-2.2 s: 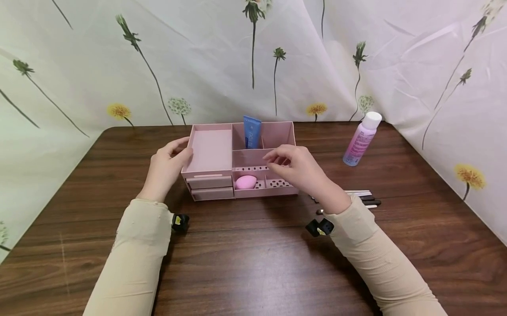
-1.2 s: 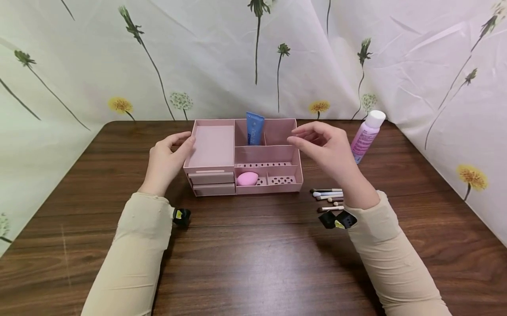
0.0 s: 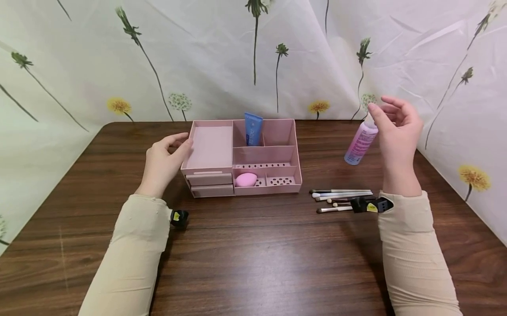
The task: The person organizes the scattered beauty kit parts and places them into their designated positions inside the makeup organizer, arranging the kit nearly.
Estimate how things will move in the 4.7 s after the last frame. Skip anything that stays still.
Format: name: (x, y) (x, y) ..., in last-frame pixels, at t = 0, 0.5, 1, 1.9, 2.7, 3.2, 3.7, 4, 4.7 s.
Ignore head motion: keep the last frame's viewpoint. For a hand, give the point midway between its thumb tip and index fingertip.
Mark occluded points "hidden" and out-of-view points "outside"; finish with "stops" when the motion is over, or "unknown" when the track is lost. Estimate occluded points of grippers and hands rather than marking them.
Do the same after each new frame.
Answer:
pink spray bottle with white cap: (364, 139) (364, 139) (364, 139) (365, 139) (366, 131) (365, 120) (352, 115) (339, 114) (299, 119)
right hand: (363, 101) (375, 106) (368, 115) (356, 127) (359, 119) (357, 108) (344, 104) (331, 105) (292, 111)

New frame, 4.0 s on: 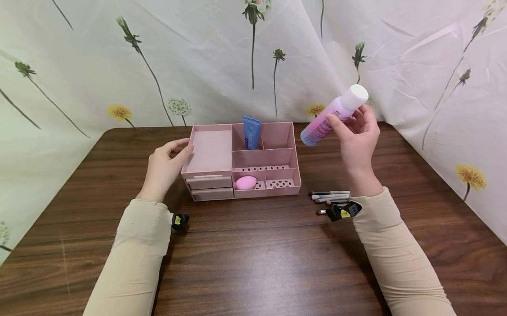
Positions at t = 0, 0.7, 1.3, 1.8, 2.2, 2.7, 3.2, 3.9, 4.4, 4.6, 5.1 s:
pink spray bottle with white cap: (334, 116) (297, 122) (288, 125) (287, 130) (284, 135) stops
right hand: (327, 107) (290, 114) (280, 116) (277, 121) (276, 125) (278, 120) (290, 109) (314, 124) (323, 138) (323, 143) (324, 161)

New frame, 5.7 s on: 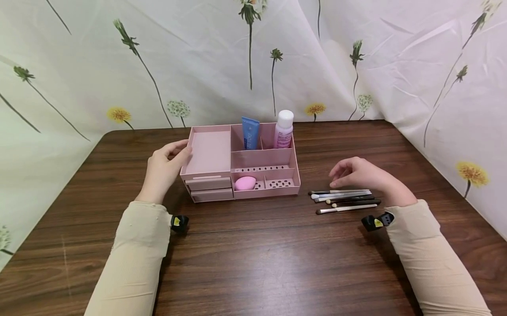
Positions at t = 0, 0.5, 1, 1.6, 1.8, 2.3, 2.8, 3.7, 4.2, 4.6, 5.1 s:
beige-handled makeup brush with dark tip: (339, 191) (339, 191) (338, 191) (337, 191) (337, 191) (336, 188) (334, 180) (330, 160) (331, 151) (328, 151) (319, 153)
right hand: (319, 182) (320, 191) (320, 192) (319, 193) (319, 193) (319, 189) (316, 180) (315, 156) (318, 147) (318, 144) (310, 142)

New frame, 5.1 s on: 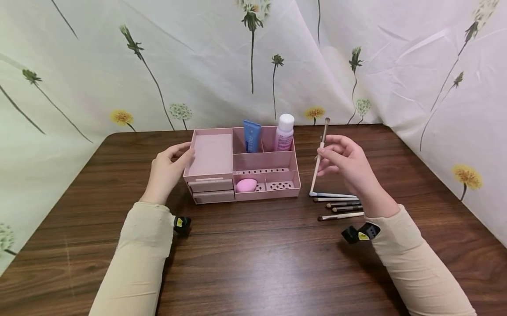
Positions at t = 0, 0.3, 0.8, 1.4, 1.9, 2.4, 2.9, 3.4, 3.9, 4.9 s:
beige-handled makeup brush with dark tip: (319, 156) (305, 157) (279, 152) (242, 145) (217, 142) (202, 144) (202, 146) (200, 150) (198, 152) (196, 153)
right hand: (310, 145) (295, 146) (268, 140) (229, 133) (206, 132) (192, 134) (191, 136) (190, 139) (187, 142) (204, 133)

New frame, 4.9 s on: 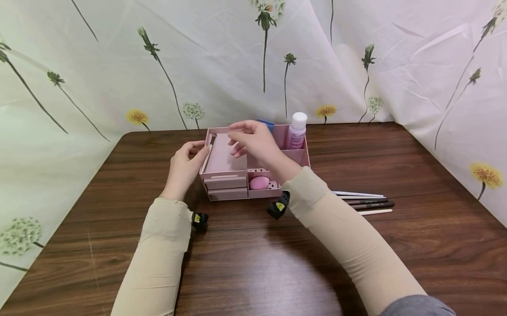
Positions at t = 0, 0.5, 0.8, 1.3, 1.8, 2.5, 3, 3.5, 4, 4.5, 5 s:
right hand: (218, 131) (270, 143) (305, 150) (336, 157) (339, 172) (338, 176) (335, 182) (334, 190) stops

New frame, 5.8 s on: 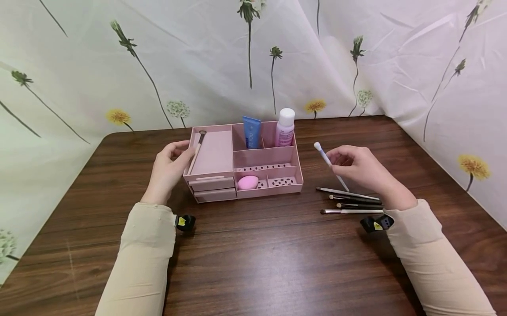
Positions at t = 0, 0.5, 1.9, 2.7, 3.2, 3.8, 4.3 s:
pale lavender makeup brush: (331, 167) (310, 158) (224, 141) (210, 145) (204, 153) stops
right hand: (319, 163) (298, 152) (216, 131) (209, 131) (205, 136) (204, 139) (222, 148)

